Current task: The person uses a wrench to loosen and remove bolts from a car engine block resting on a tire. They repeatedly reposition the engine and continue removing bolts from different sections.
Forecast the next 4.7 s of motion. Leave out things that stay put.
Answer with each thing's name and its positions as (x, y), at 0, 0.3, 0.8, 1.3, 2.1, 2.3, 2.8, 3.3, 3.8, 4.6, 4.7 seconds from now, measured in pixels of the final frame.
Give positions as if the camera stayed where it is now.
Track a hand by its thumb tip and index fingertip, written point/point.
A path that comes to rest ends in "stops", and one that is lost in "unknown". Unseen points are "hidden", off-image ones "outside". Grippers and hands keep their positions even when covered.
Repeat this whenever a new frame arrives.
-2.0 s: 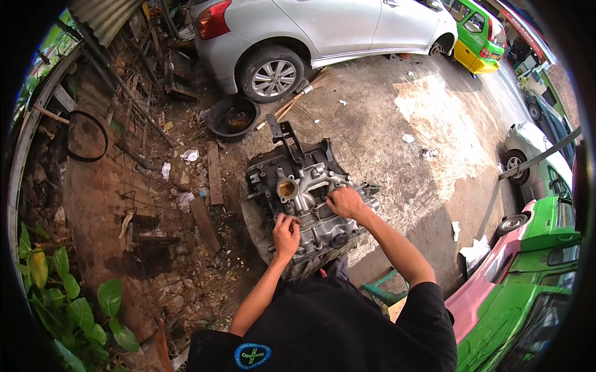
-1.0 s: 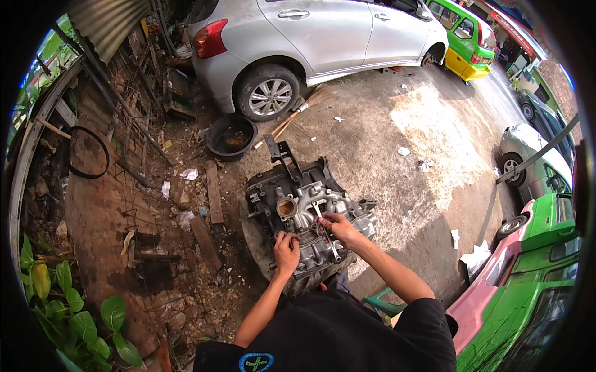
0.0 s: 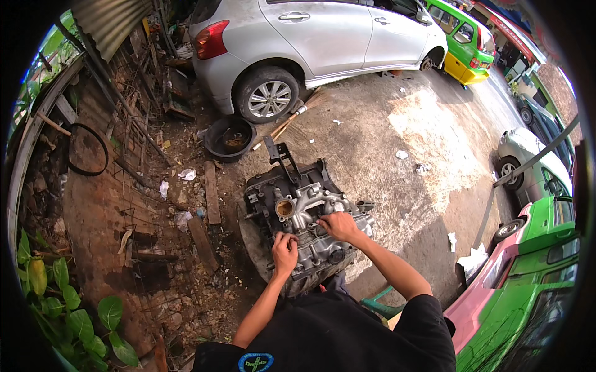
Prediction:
silver combination wrench: (330, 227) (328, 225) (329, 225) (329, 225) (329, 225) (330, 225) (330, 227) (328, 230) (303, 248) (333, 228) (333, 229)
right hand: (317, 223)/(323, 223) (318, 221)/(324, 222) (318, 222)/(323, 222) (319, 222)/(323, 221) (320, 223)/(325, 222) (319, 223)/(324, 221) (319, 224)/(325, 224) (320, 228)/(327, 229) (305, 230)/(297, 232) (327, 228)/(328, 226) (325, 227)/(327, 226)

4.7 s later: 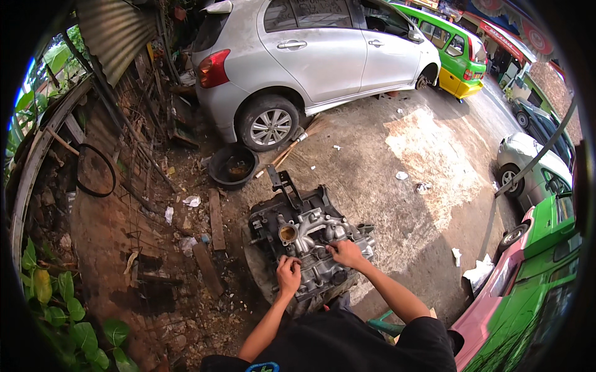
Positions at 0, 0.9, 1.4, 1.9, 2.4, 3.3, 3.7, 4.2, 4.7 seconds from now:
silver combination wrench: (335, 248) (330, 243) (329, 243) (332, 251) (325, 257) stops
left hand: (297, 262)/(299, 261) (296, 260)/(299, 259) (291, 261)/(294, 261) (302, 281)/(301, 276) (326, 265)/(320, 263) (331, 264)/(321, 262) (334, 261)/(324, 259) (336, 258)/(325, 260) (335, 255)/(323, 259)
right hand: (327, 248)/(329, 246) (321, 243)/(323, 239) (320, 244)/(319, 239) (326, 250)/(325, 249) (326, 256)/(327, 257) (310, 225)/(304, 225) (311, 226)/(308, 229) stops

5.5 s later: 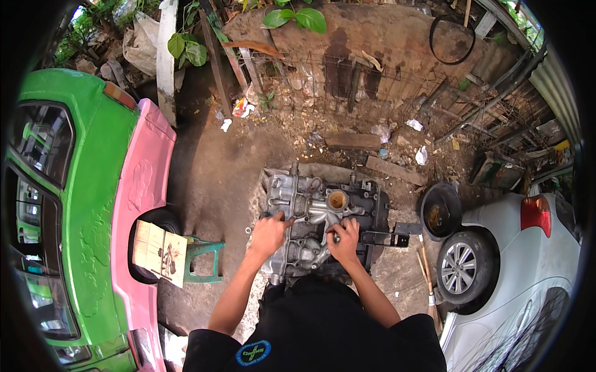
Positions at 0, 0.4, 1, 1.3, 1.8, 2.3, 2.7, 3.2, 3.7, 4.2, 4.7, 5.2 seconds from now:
silver combination wrench: (277, 224) (283, 199) (287, 234) (290, 237) (294, 235) (295, 234) (281, 213) (278, 199) (280, 233) (287, 231) (301, 237) (309, 233)
left hand: (280, 230)/(293, 220) (283, 207)/(293, 202) (293, 236)/(294, 229) (294, 240)/(295, 231) (297, 243)/(299, 229) (295, 245)/(298, 227) (291, 214)/(285, 211) (280, 203)/(276, 198) (272, 245)/(275, 239) (277, 241)/(281, 237) (291, 201)/(294, 203) (295, 206)/(299, 206)
right hand: (330, 233)/(330, 233) (330, 233)/(330, 232) (331, 232)/(331, 232) (330, 233)/(330, 232) (331, 233)/(331, 232) (331, 233)/(331, 233) (331, 233)/(332, 232) (335, 232)/(334, 230) (296, 245)/(295, 241) (287, 235)/(289, 233) (307, 236)/(307, 235) (309, 233)/(311, 234)

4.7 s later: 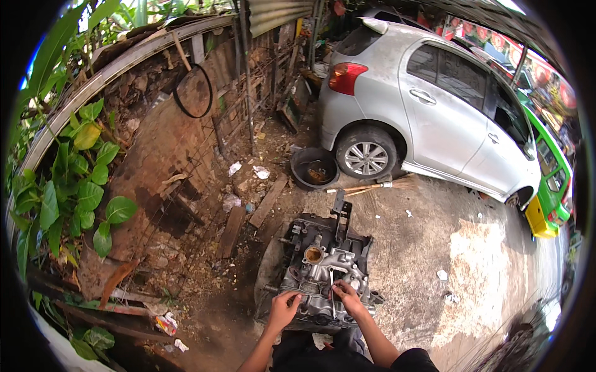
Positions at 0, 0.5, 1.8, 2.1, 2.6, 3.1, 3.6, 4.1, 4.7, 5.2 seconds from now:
silver combination wrench: (332, 292) (330, 285) (330, 293) (329, 297) (350, 293) (344, 291) (332, 294) (330, 295) (341, 289) (341, 286)
left hand: (302, 297)/(303, 294) (305, 294)/(304, 291) (310, 292)/(314, 291) (311, 288)/(315, 288) stops
right hand: (333, 287)/(330, 288) (330, 285)/(330, 284) (332, 286)/(334, 286) (326, 291)/(330, 289) (346, 292)/(347, 284) (338, 292)/(336, 282) (333, 297)/(332, 284) (328, 288)/(331, 281) (335, 284)/(340, 285) (332, 283)/(336, 281)

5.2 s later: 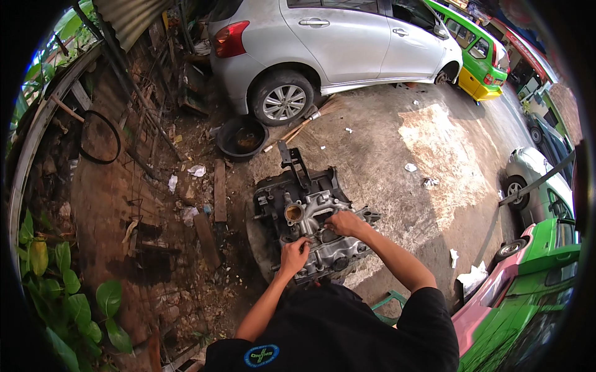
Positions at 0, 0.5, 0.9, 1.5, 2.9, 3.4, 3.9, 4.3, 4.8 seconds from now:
silver combination wrench: (333, 226) (333, 230) (320, 255) (337, 229) (325, 241) (336, 227) (332, 227) (327, 248) (330, 235)
right hand: (325, 228)/(326, 224) (325, 233)/(330, 231) (314, 237)/(311, 240) (331, 227)/(333, 224) (320, 242)/(318, 241) (329, 227)/(334, 228) (323, 226)/(328, 226) (317, 242)/(319, 246) (325, 236)/(323, 235)

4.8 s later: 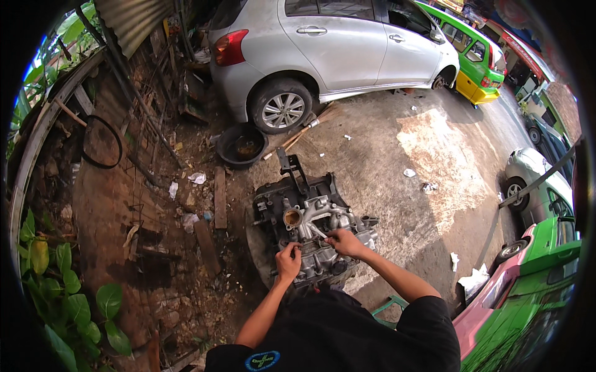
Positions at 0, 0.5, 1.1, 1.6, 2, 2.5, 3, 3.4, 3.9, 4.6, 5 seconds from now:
silver combination wrench: (329, 239) (333, 236) (332, 235) (332, 233) (333, 231) (336, 232) (311, 261) (330, 238) stops
right hand: (323, 241)/(321, 239) (326, 236)/(328, 232) (325, 233)/(326, 230) (324, 235)/(326, 232) (328, 232)/(327, 229) (331, 235)/(333, 231) (310, 241)/(308, 244) (324, 237)/(325, 234) stops

